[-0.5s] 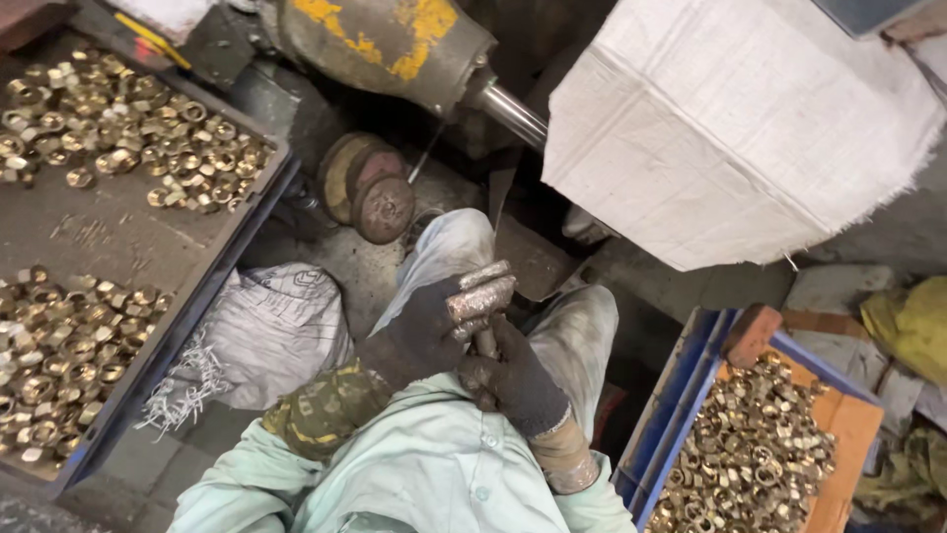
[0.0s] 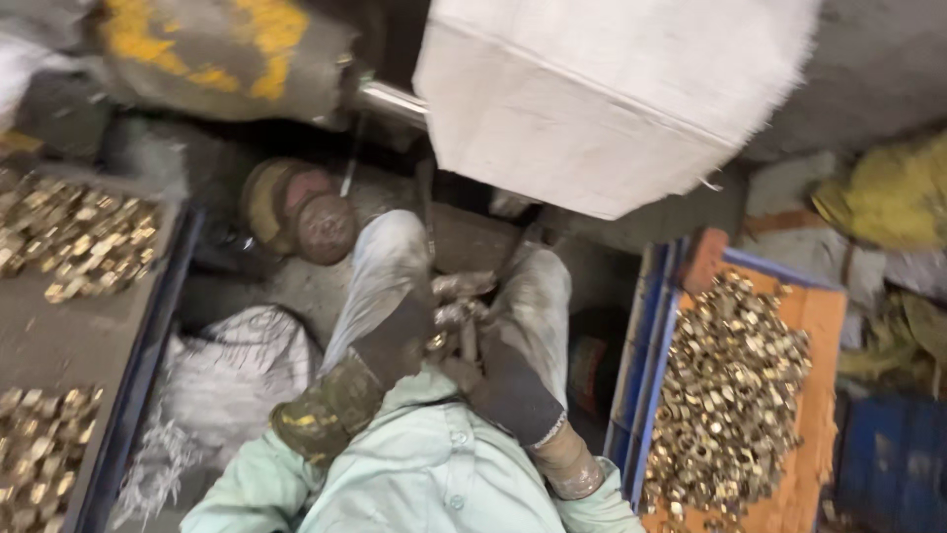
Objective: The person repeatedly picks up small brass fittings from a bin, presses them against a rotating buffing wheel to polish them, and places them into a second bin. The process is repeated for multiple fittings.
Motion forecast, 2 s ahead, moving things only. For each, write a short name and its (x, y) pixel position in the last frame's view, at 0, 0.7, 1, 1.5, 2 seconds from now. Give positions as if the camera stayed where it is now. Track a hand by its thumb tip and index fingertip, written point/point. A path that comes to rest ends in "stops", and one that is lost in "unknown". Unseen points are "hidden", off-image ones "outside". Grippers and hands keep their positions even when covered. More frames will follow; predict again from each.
reddish polishing compound bar: (704, 259) (729, 244) (629, 273) (511, 244) (593, 261)
short holding rod: (469, 341) (495, 360) (511, 340) (485, 303) (499, 317)
brass fitting: (436, 343) (467, 339) (479, 323) (449, 287) (469, 297)
left hand: (468, 313)/(484, 283) (504, 327)/(520, 306) (506, 322)/(520, 282) (472, 267)/(487, 249) (492, 313)/(518, 262)
right hand: (452, 367)/(459, 348) (689, 248)/(726, 258) (582, 294)/(629, 259) (492, 266)/(496, 249) (562, 274)/(603, 244)

